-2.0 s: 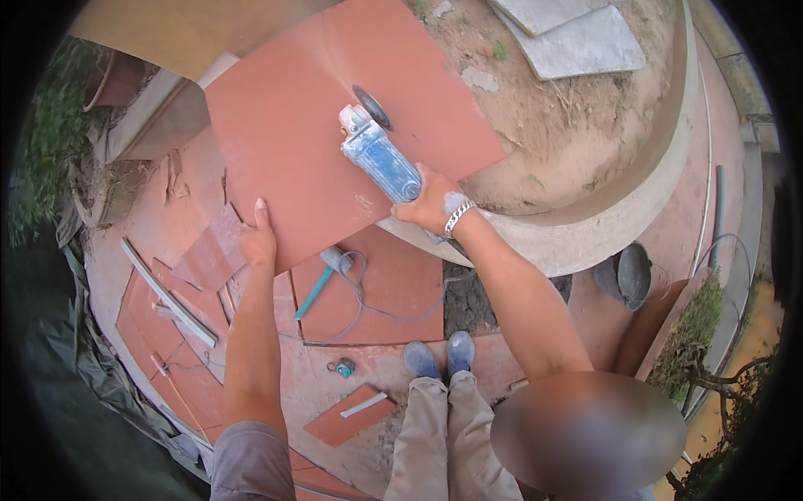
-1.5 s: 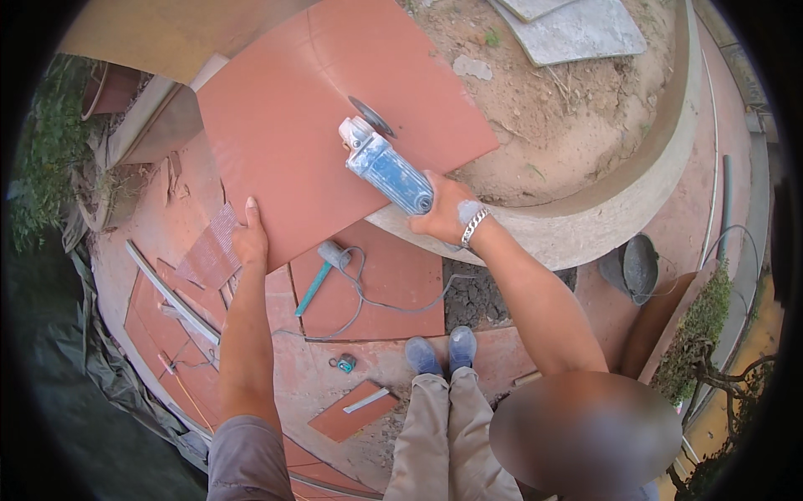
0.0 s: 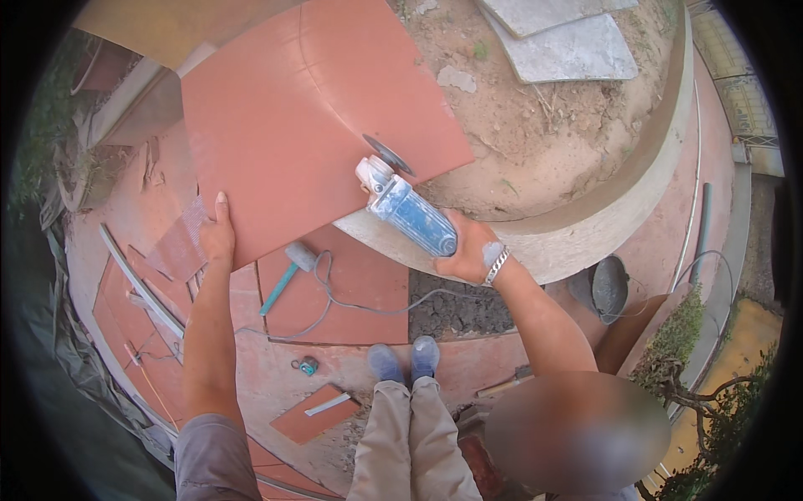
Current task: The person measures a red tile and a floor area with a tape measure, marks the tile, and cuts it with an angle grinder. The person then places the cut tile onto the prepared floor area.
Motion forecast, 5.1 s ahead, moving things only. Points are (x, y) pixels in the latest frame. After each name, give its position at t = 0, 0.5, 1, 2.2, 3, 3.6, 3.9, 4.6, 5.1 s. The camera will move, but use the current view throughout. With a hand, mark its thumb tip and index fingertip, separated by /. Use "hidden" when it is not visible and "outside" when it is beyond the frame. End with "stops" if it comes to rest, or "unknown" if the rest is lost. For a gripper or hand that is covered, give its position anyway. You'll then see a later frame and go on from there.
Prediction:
blue angle grinder: (405, 207) (406, 207) (407, 207) (398, 200) (470, 184) (308, 49) (287, 44) stops
left hand: (223, 194)/(215, 220) (219, 191)/(209, 214) (216, 190)/(208, 215) (223, 192)/(211, 222) (236, 194)/(211, 186) (269, 224)/(212, 186) (268, 228)/(214, 191) stops
right hand: (436, 264)/(445, 213) (437, 262)/(445, 209) (437, 261)/(444, 207) (431, 255)/(433, 208) (450, 285)/(464, 227) (289, 105)/(320, 80) (268, 82)/(297, 64) (262, 75)/(294, 61) (261, 75)/(289, 64)

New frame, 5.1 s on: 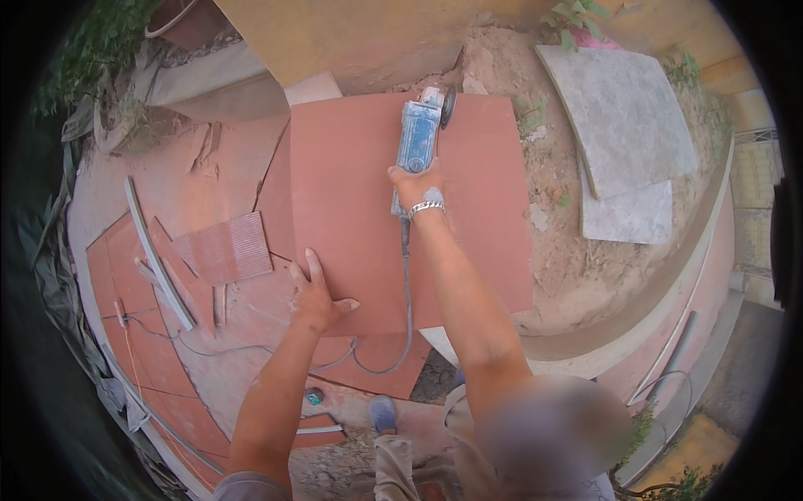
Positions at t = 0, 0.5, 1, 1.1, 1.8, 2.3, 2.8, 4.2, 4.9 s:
blue angle grinder: (420, 135) (420, 134) (419, 133) (420, 134) (419, 134) (417, 146) (417, 150) (418, 177) (420, 177)
right hand: (392, 166)/(416, 159) (393, 168)/(421, 162) (393, 170)/(419, 166) (394, 169)/(419, 165) (393, 167)/(414, 166) (388, 184)/(414, 177) (389, 189)/(415, 182) (393, 220)/(415, 212) (394, 220)/(416, 210)

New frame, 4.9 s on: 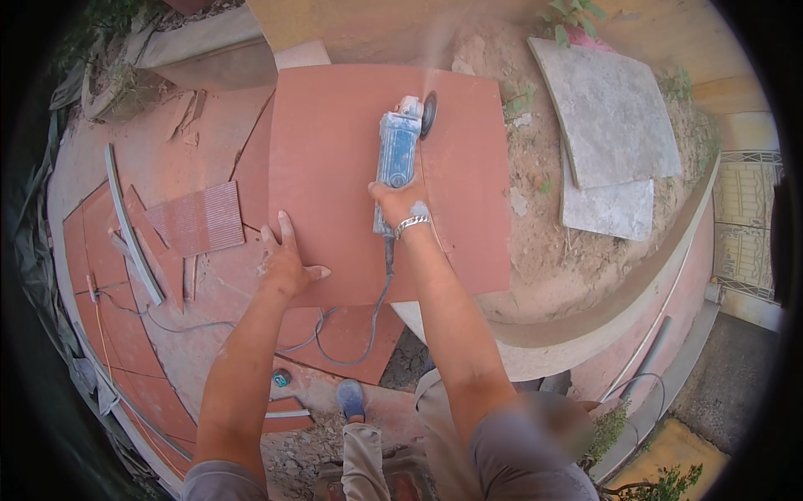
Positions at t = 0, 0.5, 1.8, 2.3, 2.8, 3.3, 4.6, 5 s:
blue angle grinder: (401, 147) (401, 166) (404, 187) (405, 196) (405, 196) (407, 205) (409, 213) (411, 224)
right hand: (373, 187)/(395, 181) (381, 209)/(405, 195) (386, 231)/(410, 210) (390, 240)/(415, 217) (390, 241)/(413, 222) (394, 252)/(417, 221) (396, 259)/(415, 241) (398, 271)/(418, 250)

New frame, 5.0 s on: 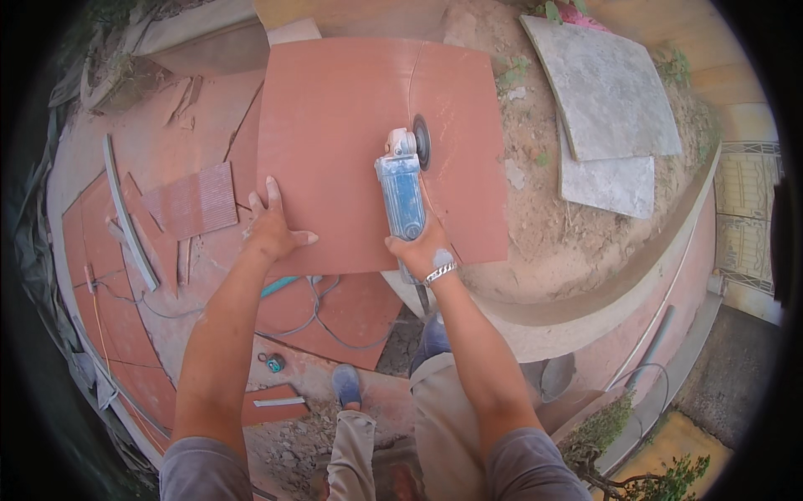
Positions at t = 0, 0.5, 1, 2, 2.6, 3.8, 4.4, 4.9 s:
blue angle grinder: (401, 189) (406, 199) (406, 195) (411, 225) (411, 221) (419, 241) (419, 243) (422, 247)
right hand: (389, 237)/(410, 217) (397, 250)/(419, 228) (398, 249)/(418, 226) (406, 276)/(424, 251) (408, 272)/(425, 248) (418, 292)/(435, 264) (419, 295)/(436, 266) (424, 298)/(438, 268)

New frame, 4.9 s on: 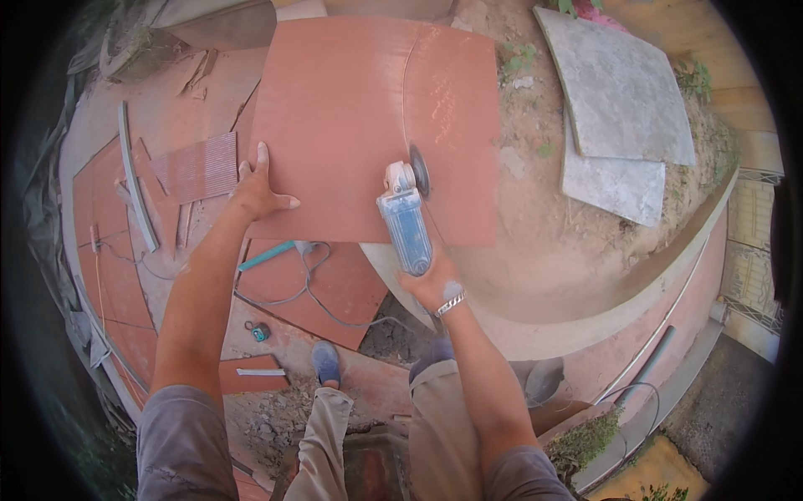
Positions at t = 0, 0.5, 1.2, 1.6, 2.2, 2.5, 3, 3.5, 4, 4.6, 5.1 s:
blue angle grinder: (405, 223) (411, 235) (413, 237) (414, 238) (421, 253) (422, 254) (422, 255) (431, 271) (432, 272) (436, 278) (438, 281)
right hand: (400, 274)/(420, 246) (413, 288)/(433, 254) unknown

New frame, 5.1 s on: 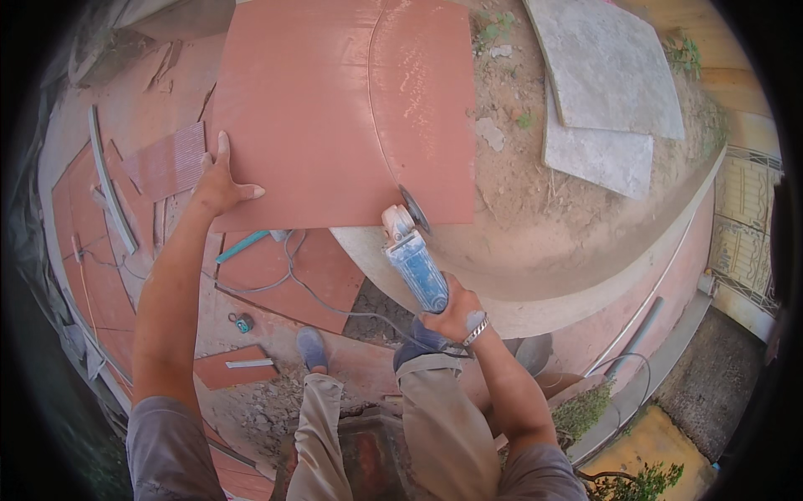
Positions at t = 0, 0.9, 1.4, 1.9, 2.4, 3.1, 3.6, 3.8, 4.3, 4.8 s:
blue angle grinder: (415, 261) (479, 252) (474, 253) (450, 314) outside hidden hidden hidden (55, 135) (175, 95)
left hand: (255, 194)/(217, 132) (253, 196)/(222, 140) (424, 344)/(445, 301) (394, 409)/(391, 345) outside unknown
right hand: (422, 315)/(442, 273) (455, 300)/(459, 278) (457, 286)/(442, 271) (415, 388)/(427, 340) outside outside/(319, 499) outside outside (209, 423)/(199, 425) (242, 268)/(261, 258)

